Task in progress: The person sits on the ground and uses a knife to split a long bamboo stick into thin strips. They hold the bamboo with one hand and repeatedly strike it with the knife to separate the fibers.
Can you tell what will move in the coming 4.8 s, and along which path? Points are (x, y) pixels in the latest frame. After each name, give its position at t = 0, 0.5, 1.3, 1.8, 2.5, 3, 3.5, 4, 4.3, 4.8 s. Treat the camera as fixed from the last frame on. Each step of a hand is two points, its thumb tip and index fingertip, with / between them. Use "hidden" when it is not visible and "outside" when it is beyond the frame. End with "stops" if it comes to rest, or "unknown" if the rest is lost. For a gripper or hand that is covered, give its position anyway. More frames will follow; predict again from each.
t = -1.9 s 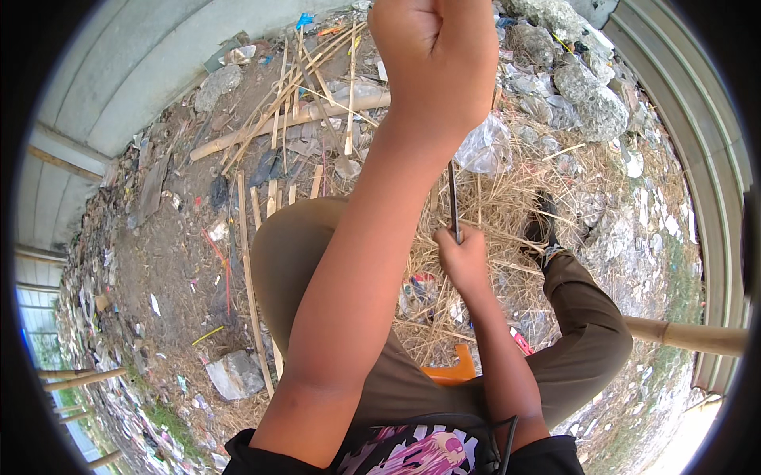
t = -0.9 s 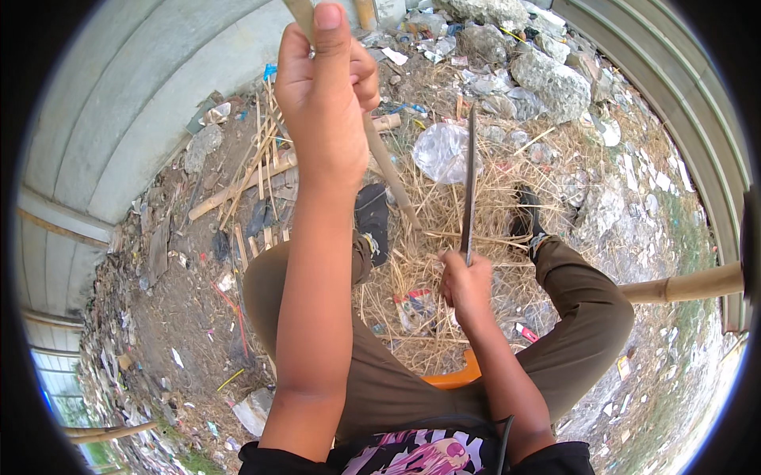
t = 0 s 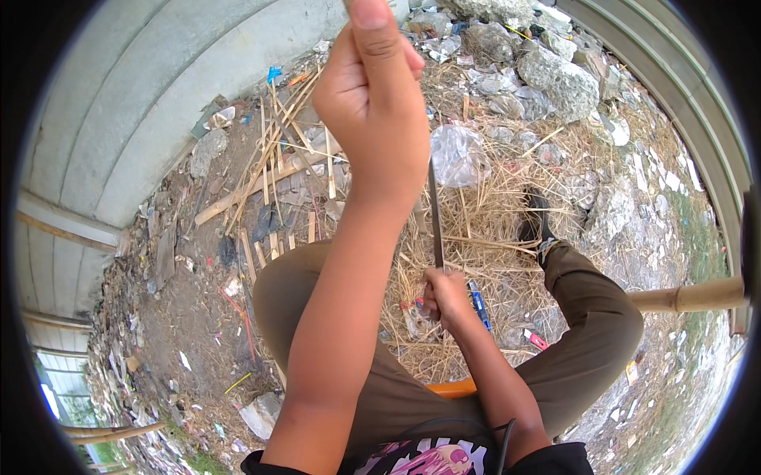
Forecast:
long flat bamboo strip: (350, 6) (319, 90) (323, 87) (310, 16) (326, 87) (339, 88) (310, 99) (367, 200) (385, 196) (364, 194)
machete with wooden handle: (436, 235) (476, 186) (481, 185) (503, 207) (487, 196) (450, 241) (431, 248) (456, 206) (436, 259) (437, 258)
left hand: (374, 1)/(415, 67) (282, 29)/(335, 73) (285, 33)/(348, 80) (316, 22)/(372, 72) (296, 28)/(358, 78) (309, 21)/(358, 75) (267, 37)/(329, 78) (257, 37)/(323, 77) (269, 34)/(329, 74) (253, 34)/(312, 70)
right hand: (428, 269)/(435, 281) (448, 241)/(449, 255) (447, 243)/(450, 259) (435, 259)/(437, 275) (444, 253)/(444, 267) (425, 274)/(427, 285) (426, 284)/(431, 295) (436, 262)/(438, 270) (429, 289)/(435, 297) (439, 287)/(445, 293)

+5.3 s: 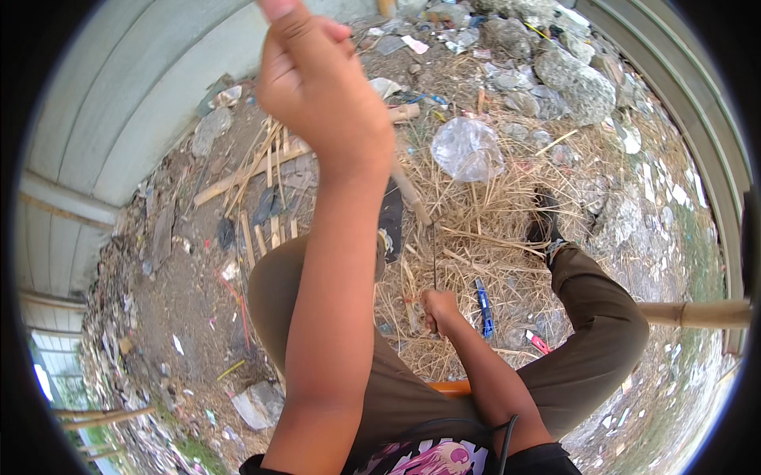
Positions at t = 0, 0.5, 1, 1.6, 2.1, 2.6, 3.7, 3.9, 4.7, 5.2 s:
long flat bamboo strip: (401, 180) (384, 159) (361, 179) (155, 144) (326, 94) (357, 106) (425, 169) (419, 189) (442, 196) (425, 187)
machete with wooden handle: (434, 271) (441, 263) (592, 235) (466, 278) (559, 193) (479, 211) (453, 247) (454, 238) (509, 188) (445, 273)
left hand: outside/(336, 44) outside/(328, 38) outside/(286, 17) unknown
right hand: (427, 286)/(432, 296) (433, 286)/(446, 293) (489, 234)/(491, 266) (475, 301)/(484, 296) (512, 233)/(515, 256) (462, 247)/(467, 258) (444, 274)/(452, 289) (446, 262)/(465, 279) (478, 236)/(488, 255) (439, 291)/(444, 297)

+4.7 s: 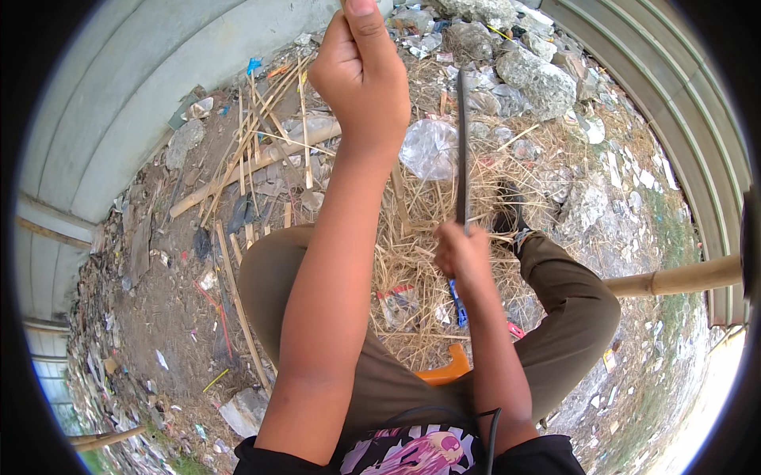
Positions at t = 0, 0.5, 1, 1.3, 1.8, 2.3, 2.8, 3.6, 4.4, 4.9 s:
long flat bamboo strip: (397, 178) (384, 173) (391, 165) (361, 157) (333, 142) (348, 138) (341, 135) (150, 211) (144, 237) (135, 259)
machete with wooden handle: (461, 172) (414, 262) (412, 257) (440, 207) (415, 232) (412, 259) (412, 266) (406, 268) (406, 268) (414, 284)
blue utility knife: (458, 304) (458, 304) (458, 304) (458, 304) (458, 304) (458, 304) (458, 304) (454, 287) (483, 242) (435, 302)
left hand: (358, 2)/(383, 48) (331, 0)/(364, 43) outside/(359, 42) (278, 15)/(322, 54) (259, 25)/(304, 57) (272, 22)/(318, 55) (264, 29)/(307, 63) unknown
right hand: (442, 224)/(452, 241) (411, 284)/(417, 290) (406, 274)/(409, 283) (437, 235)/(443, 251) (419, 259)/(433, 264) (405, 286)/(419, 291) (403, 290)/(406, 301) (450, 293)/(468, 293) (467, 243)/(476, 247) (426, 310)/(439, 301)

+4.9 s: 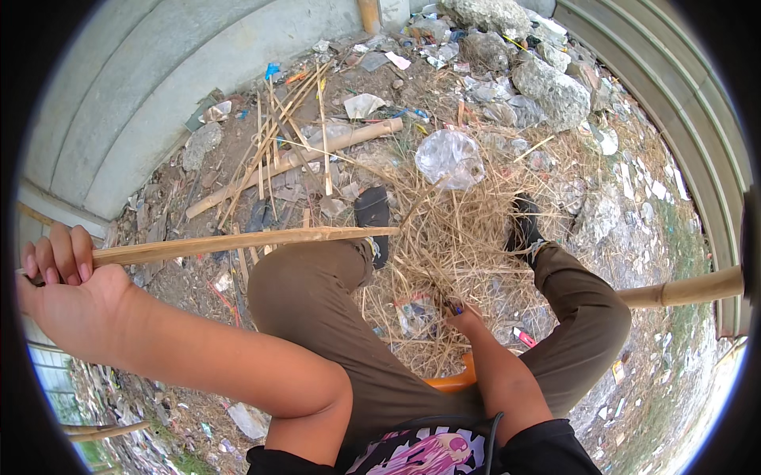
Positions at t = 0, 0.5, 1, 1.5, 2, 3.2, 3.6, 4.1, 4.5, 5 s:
long flat bamboo strip: (160, 249) (162, 209) (256, 124) (191, 171) (162, 192) (464, 239) (501, 261) (525, 266) (518, 263) (517, 306)
machete with wooden handle: (435, 291) (462, 261) (474, 252) (456, 249) (466, 271) stops
blue utility knife: (457, 310) (494, 321) (482, 266) (477, 279) (502, 244) (564, 196) (552, 237) (582, 186) (590, 189) (615, 165)
right hand: (444, 318)/(458, 309) (473, 276)/(475, 284) (466, 259)/(476, 266) (457, 271)/(466, 285) (492, 249)/(490, 255) (515, 181)/(518, 195) (524, 197)/(533, 210) (565, 170)/(571, 176) (527, 183)/(545, 208) (597, 167)/(593, 174)

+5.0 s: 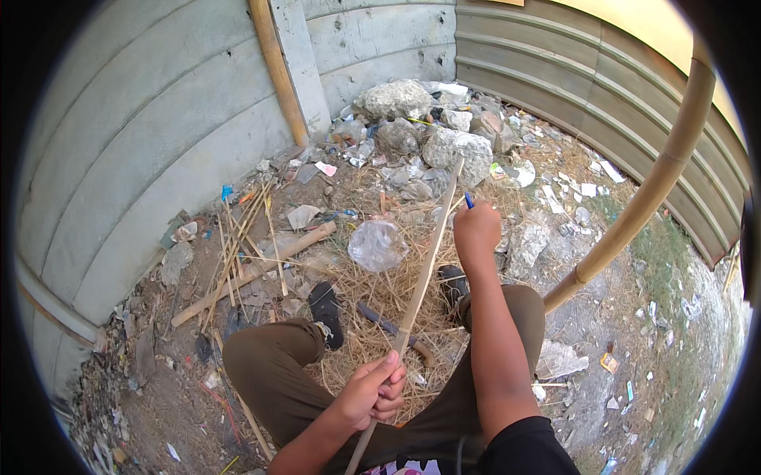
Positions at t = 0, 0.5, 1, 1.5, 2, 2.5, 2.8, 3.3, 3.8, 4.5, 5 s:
long flat bamboo strip: (404, 332) (385, 355) (381, 365) (382, 340) (390, 363) (349, 337) (398, 292) (389, 290) (410, 299) (382, 289) (392, 296)
blue utility knife: (468, 201) (443, 223) (504, 207) (440, 241) (455, 218) (500, 203) (431, 261) (413, 277) (487, 193) (406, 266) (434, 228)
left hand: (391, 353)/(392, 380) (372, 380)/(373, 408) (365, 403)/(365, 431) (363, 375)/(367, 404) (372, 394)/(372, 423) (329, 377)/(333, 407) (388, 313)/(394, 340) (382, 305)/(386, 337) (400, 323)/(403, 357) (370, 307)/(375, 347) (379, 316)/(386, 354)
right hand: (465, 209)/(466, 216) (446, 222)/(452, 224) (490, 217)/(493, 229) (439, 233)/(445, 238) (461, 210)/(467, 214) (478, 205)/(482, 221) (424, 259)/(434, 261) (414, 253)/(421, 261) (469, 192)/(471, 204) (408, 232)/(416, 246) (414, 220)/(426, 224)

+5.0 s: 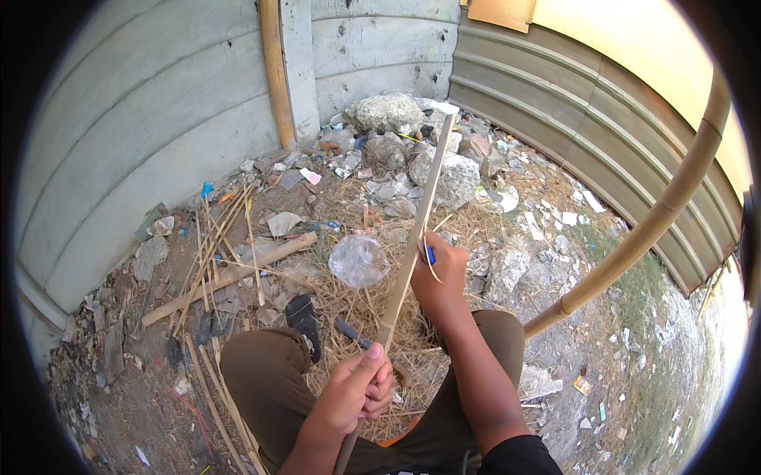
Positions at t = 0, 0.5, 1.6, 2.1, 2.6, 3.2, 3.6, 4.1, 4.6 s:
long flat bamboo strip: (388, 323) (452, 355) (357, 404) (351, 401) (359, 408) (358, 404) (361, 406) (370, 403) (371, 410)
blue utility knife: (428, 254) (566, 181) (377, 385) (369, 369) (388, 334) (392, 332) (393, 330) (445, 276) (389, 400)
left hand: (374, 343)/(380, 380) (422, 378)/(420, 410) (355, 403)/(359, 424) (346, 398)/(353, 418) (352, 408)/(358, 430) (350, 405)/(356, 426) (356, 405)/(361, 426) (358, 412)/(363, 433) (371, 411)/(373, 426)
right hand: (409, 244)/(420, 249) (548, 189)/(545, 201) (380, 376)/(384, 378) (377, 359)/(382, 362) (400, 335)/(402, 338) (389, 335)/(397, 331) (389, 336)/(400, 338) (439, 293)/(448, 295) (384, 402)/(398, 401)

